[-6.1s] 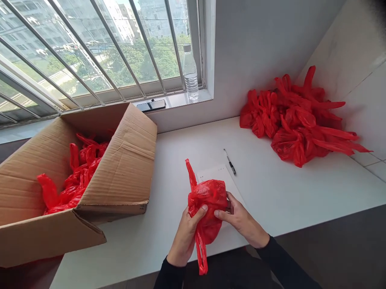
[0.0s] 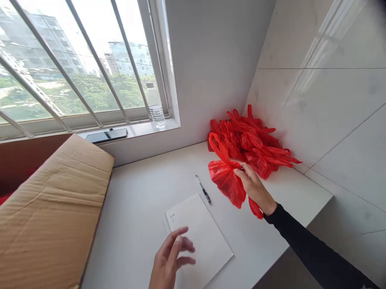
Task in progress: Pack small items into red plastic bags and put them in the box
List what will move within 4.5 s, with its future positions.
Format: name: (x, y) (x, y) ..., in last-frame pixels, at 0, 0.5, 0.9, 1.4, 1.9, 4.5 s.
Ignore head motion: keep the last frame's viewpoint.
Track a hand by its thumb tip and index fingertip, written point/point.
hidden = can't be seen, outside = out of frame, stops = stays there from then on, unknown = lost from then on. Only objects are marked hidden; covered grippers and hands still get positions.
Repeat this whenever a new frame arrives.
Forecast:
knotted red plastic bag with loop handle: (229, 178) (179, 219) (183, 216) (184, 213) (179, 212) hidden
right hand: (236, 168)/(233, 171) (185, 203)/(182, 204) (191, 199)/(190, 196) (194, 198)/(194, 196) (191, 201)/(189, 194) unknown

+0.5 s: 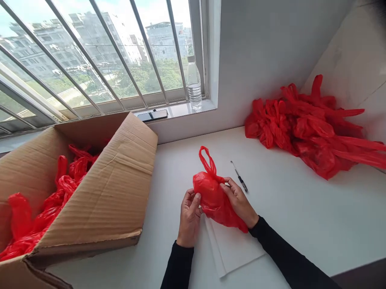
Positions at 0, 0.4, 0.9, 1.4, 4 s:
left hand: (199, 195)/(200, 192) (208, 198)/(208, 187) (213, 200)/(211, 188) (217, 206)/(207, 184) unknown
right hand: (222, 183)/(218, 184) (229, 181)/(226, 178) (232, 181)/(230, 178) (229, 183)/(226, 176) unknown

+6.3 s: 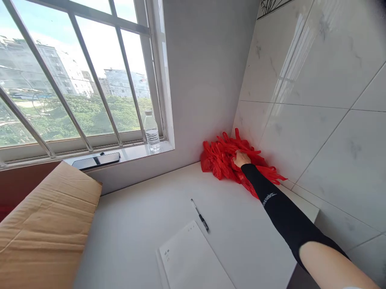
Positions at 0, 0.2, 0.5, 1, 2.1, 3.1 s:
knotted red plastic bag: (237, 163) (237, 163) (238, 160) (213, 197) outside outside
right hand: (233, 157)/(235, 154) (234, 158)/(236, 156) (235, 148)/(237, 148) (230, 175)/(225, 179) (192, 270)/(185, 265) (187, 287)/outside

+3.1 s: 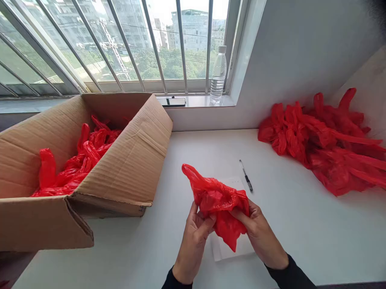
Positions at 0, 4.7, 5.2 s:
knotted red plastic bag: (266, 131) (264, 128) (257, 142)
right hand: (230, 205)/(228, 206) (270, 133)/(270, 132) (292, 135)/(283, 126)

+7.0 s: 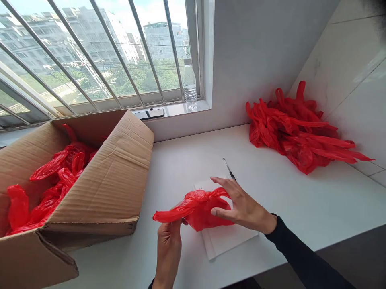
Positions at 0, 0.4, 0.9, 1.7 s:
knotted red plastic bag: (204, 210) (205, 199) (203, 206) (198, 210)
left hand: (181, 212)/(186, 208) (188, 213)/(195, 203) (192, 212)/(189, 196) (187, 209)/(187, 197)
right hand: (216, 207)/(210, 187) (217, 190)/(210, 192) (214, 204)/(208, 198) (207, 229)/(202, 208)

